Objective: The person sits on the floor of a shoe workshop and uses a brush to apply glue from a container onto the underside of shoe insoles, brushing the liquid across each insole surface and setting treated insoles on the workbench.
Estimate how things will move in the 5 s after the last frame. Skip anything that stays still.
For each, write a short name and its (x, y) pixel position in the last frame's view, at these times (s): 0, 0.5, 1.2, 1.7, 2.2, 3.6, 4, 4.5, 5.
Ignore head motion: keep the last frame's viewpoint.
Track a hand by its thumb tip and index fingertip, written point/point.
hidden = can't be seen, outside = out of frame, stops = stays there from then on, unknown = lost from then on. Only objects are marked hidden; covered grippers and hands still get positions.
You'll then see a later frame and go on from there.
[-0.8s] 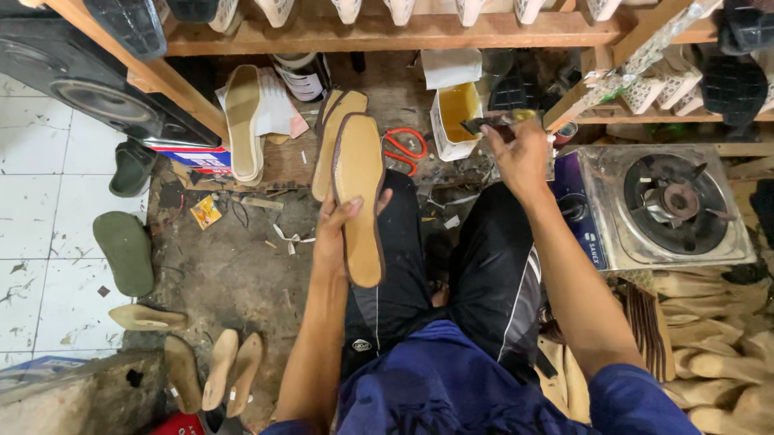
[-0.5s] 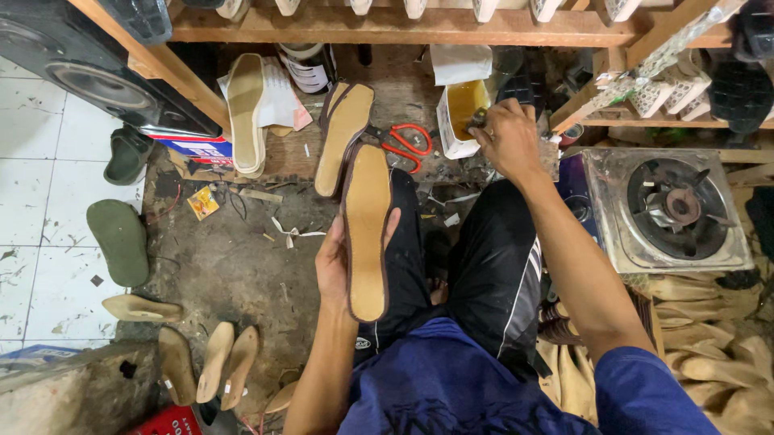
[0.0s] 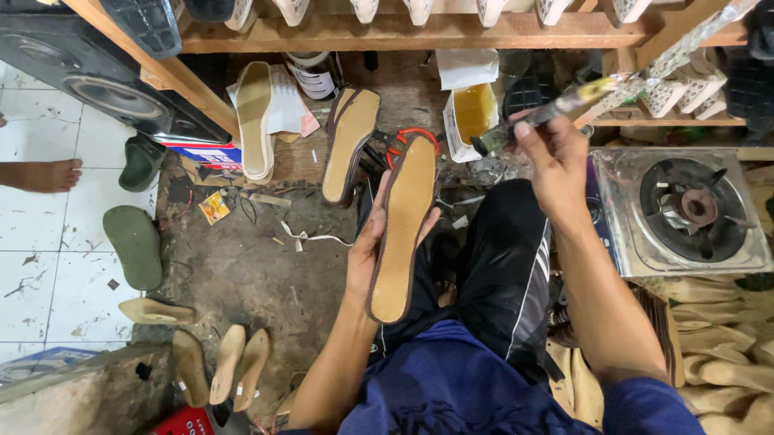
tan insole with brown edging: (403, 226) (431, 221) (391, 181) (389, 168) (382, 168) (348, 250) (395, 243) (416, 234) (402, 196)
dark glue brush with yellow handle tip: (543, 114) (521, 158) (461, 306) (443, 292) (433, 266) (493, 113) (521, 115) (499, 154) (460, 245)
left hand: (377, 216)/(391, 170) (403, 207)/(430, 159) (375, 163)/(367, 116) (369, 153)/(367, 115) (361, 147)/(357, 110) (320, 233)/(347, 188) (373, 241)/(397, 179) (388, 229)/(425, 170) (388, 189)/(386, 136)
right hand: (518, 133)/(516, 127) (488, 168)/(484, 156) (437, 290)/(426, 268) (431, 286)/(414, 262) (427, 253)/(412, 245) (484, 129)/(494, 120) (505, 131)/(511, 127) (472, 172)/(465, 163) (430, 253)/(426, 240)

